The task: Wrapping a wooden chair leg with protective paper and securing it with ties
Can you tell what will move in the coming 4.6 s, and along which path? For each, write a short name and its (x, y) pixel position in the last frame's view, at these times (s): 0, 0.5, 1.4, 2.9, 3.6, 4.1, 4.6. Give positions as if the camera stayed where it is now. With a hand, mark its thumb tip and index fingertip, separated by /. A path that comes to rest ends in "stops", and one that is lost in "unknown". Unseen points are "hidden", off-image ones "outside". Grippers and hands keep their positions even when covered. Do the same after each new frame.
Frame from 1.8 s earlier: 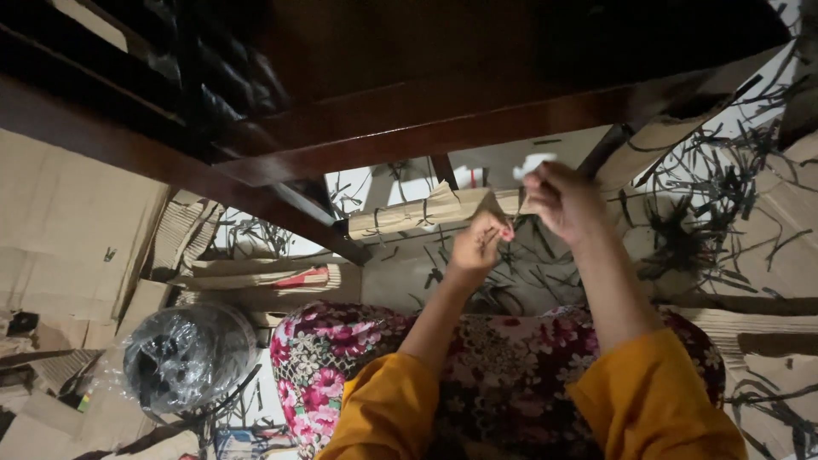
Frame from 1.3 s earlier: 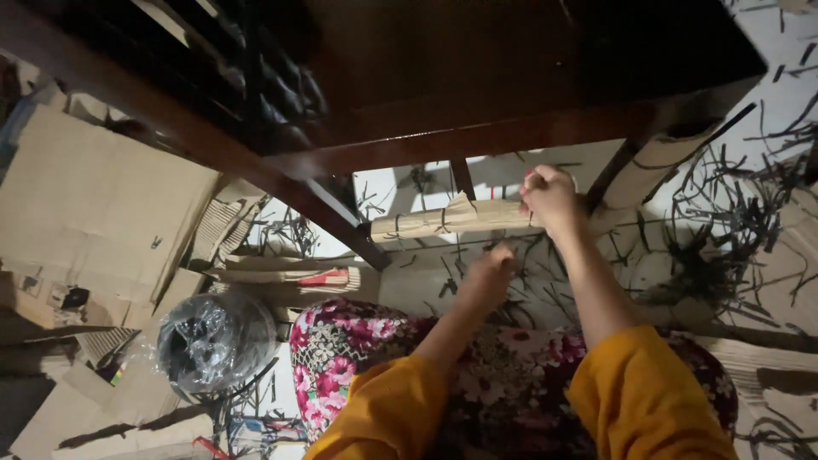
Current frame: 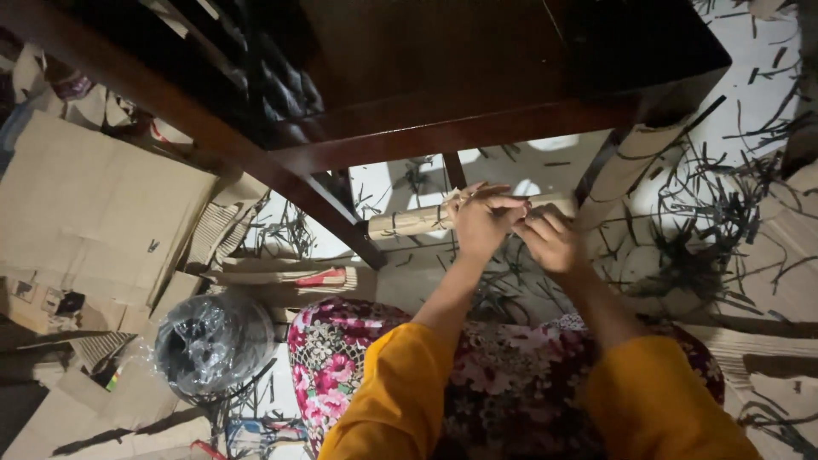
red-handled scissors: hidden hidden hidden hidden hidden (589, 286) (543, 308)
black plastic tie: (528, 207) (525, 207) (522, 210) (537, 192) stops
red plastic tie: hidden hidden hidden hidden (485, 262) (486, 243) (482, 251)
left hand: (525, 209)/(526, 202) (518, 201)/(521, 202) (517, 207)/(519, 207) (506, 296)/(482, 257) (497, 375)/(495, 378) (483, 259)/(476, 268) (477, 271)/(472, 269)
right hand: (516, 221)/(518, 228) (527, 220)/(518, 216) (525, 209)/(523, 208) (548, 259)/(551, 250) (520, 298)/(526, 312) (594, 302)/(602, 286) (533, 321)/(543, 342)

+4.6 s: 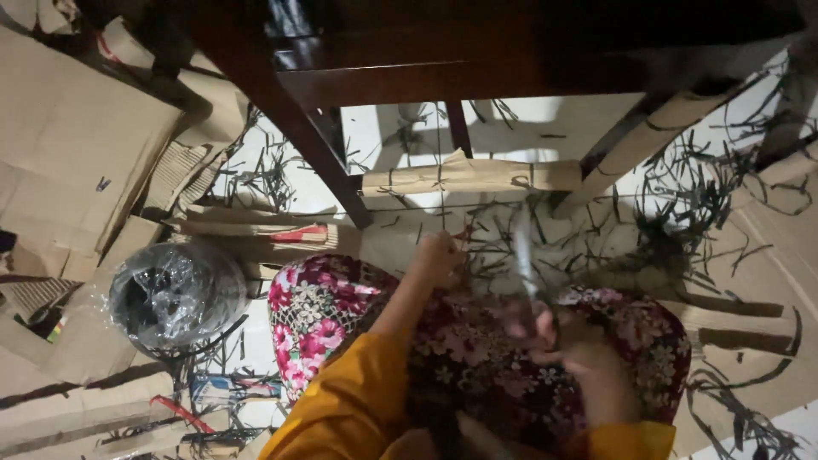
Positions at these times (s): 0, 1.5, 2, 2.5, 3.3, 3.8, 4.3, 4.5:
red-handled scissors: (532, 291) (537, 263) (516, 262) (492, 296) (562, 267) (540, 284) (558, 269) (570, 272)
red plastic tie: (465, 235) (487, 249) (484, 254) (469, 254) hidden hidden (453, 246) (469, 250)
clump of black tie scraps: (501, 230) (501, 230) (501, 230) (501, 230) (532, 216) (531, 223) (536, 227) (545, 238)
left hand: (461, 254)/(455, 253) (461, 261)/(476, 262) (460, 266)/(474, 263) (448, 269)/(464, 271) (459, 361)/(466, 356) (463, 368)/(468, 369) (467, 273)/(460, 280) (457, 258)/(453, 261)
right hand: (522, 304)/(529, 325) (571, 260)/(510, 271) (540, 251)/(515, 263) (510, 295)/(524, 295) (578, 282)/(573, 262) (557, 291)/(560, 280) (580, 283)/(579, 268) (588, 290)/(586, 272)

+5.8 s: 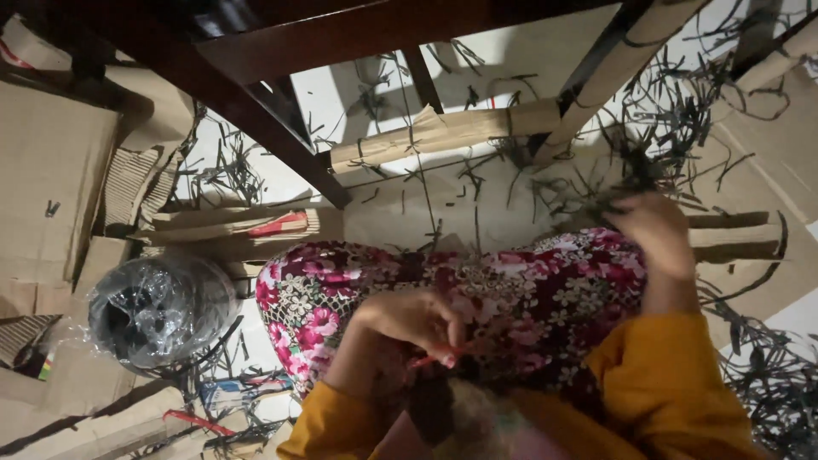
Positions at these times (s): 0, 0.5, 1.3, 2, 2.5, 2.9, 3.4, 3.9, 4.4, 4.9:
red-handled scissors: (596, 206) (544, 182) (635, 179) (624, 189) (665, 208) stops
torn corrugated paper piece: (731, 238) (731, 238) (731, 238) (731, 238) (731, 238) (731, 238) (731, 238) (731, 238) (731, 238) (706, 233)
red plastic tie: (441, 355) hidden hidden hidden hidden (466, 281) (463, 274) (460, 266) (522, 209) (535, 215)
clump of black tie scraps: (569, 195) (516, 158) (631, 140) (642, 161) (662, 163) (662, 163) (662, 163) (662, 163) hidden hidden
short black plastic tie: hidden hidden hidden hidden hidden (499, 178) (516, 167) (543, 164) (532, 238) (500, 206)
left hand: (447, 361)/(455, 355) (470, 367)/(473, 361) (466, 365)/(466, 364) (463, 360)/(467, 359) (470, 361)/(481, 363) (472, 354)/(484, 352) (469, 304)/(481, 305) (448, 279)/(458, 284) (521, 229)/(523, 236) (505, 234)/(515, 243)
right hand: (621, 211)/(631, 209) (547, 184)/(565, 199) (646, 190)/(664, 210) (626, 213)/(638, 202) (572, 197)/(574, 191) (521, 171)/(525, 177) (529, 166)/(524, 164) (550, 166)/(539, 162) (541, 253)/(545, 242) (649, 255)/(674, 263)

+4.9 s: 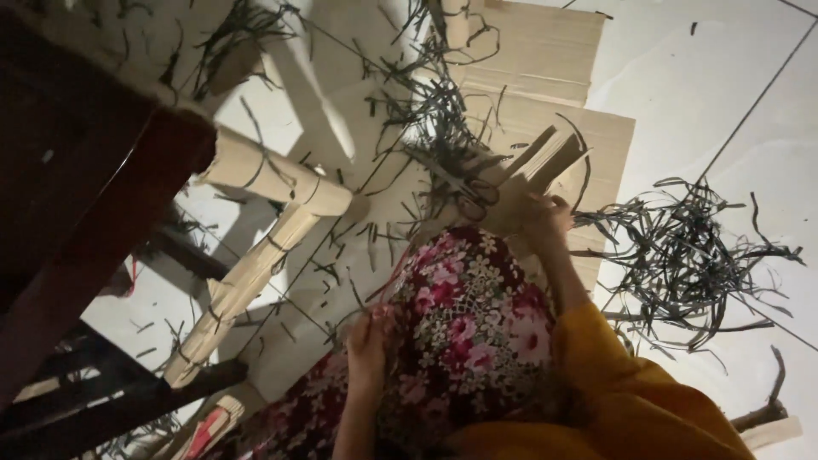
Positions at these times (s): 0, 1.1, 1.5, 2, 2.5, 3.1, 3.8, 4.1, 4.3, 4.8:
torn corrugated paper piece: (537, 172) (399, 200) (402, 303) (396, 291) (344, 346) (371, 276) (255, 297) (238, 346) (241, 354) (240, 330)
short black plastic tie: (355, 296) (288, 291) (346, 323) (360, 310) (307, 383) hidden hidden hidden hidden hidden
left hand: (377, 315)/(392, 312) (317, 312)/(301, 295) (390, 346)/(376, 331) (374, 349)/(368, 336) (334, 377)/(328, 384) (332, 325)/(351, 329) (229, 403)/(227, 399) (226, 414)/(206, 415) (226, 409)/(205, 408) (216, 402)/(197, 402)
right hand: (523, 214)/(548, 201) (399, 279)/(424, 234) (515, 241)/(517, 237) (517, 255)/(516, 250) (411, 302)/(409, 299) (353, 287)/(380, 287) (273, 365)/(268, 358) (265, 409)/(238, 354) (245, 422)/(223, 370) (228, 398)/(213, 371)

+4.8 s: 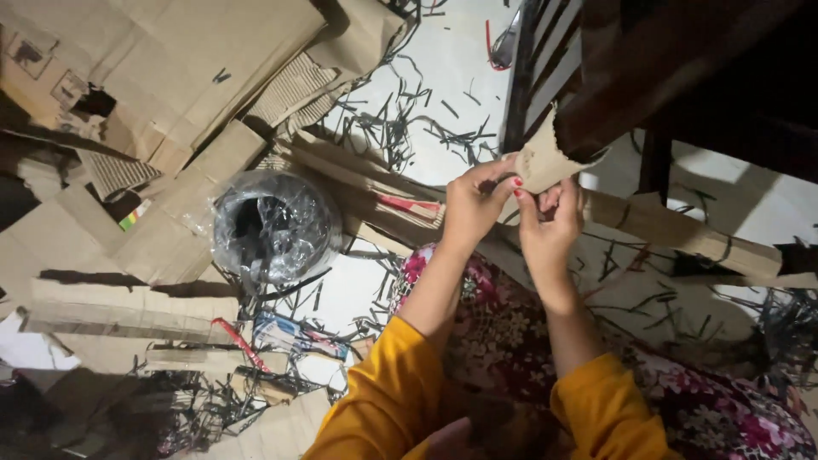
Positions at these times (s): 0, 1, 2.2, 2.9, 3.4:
torn corrugated paper piece: (547, 160) (596, 178) (605, 194) (610, 198) (461, 153)
left hand: (523, 181)/(513, 162) (587, 201)/(569, 183) (650, 231)/(649, 224) (543, 222)/(541, 204) (551, 198)/(503, 124)
right hand: (521, 188)/(564, 168) (589, 215)/(603, 204) (658, 243)/(717, 232) (597, 259)/(595, 250) (476, 246)/(471, 235)

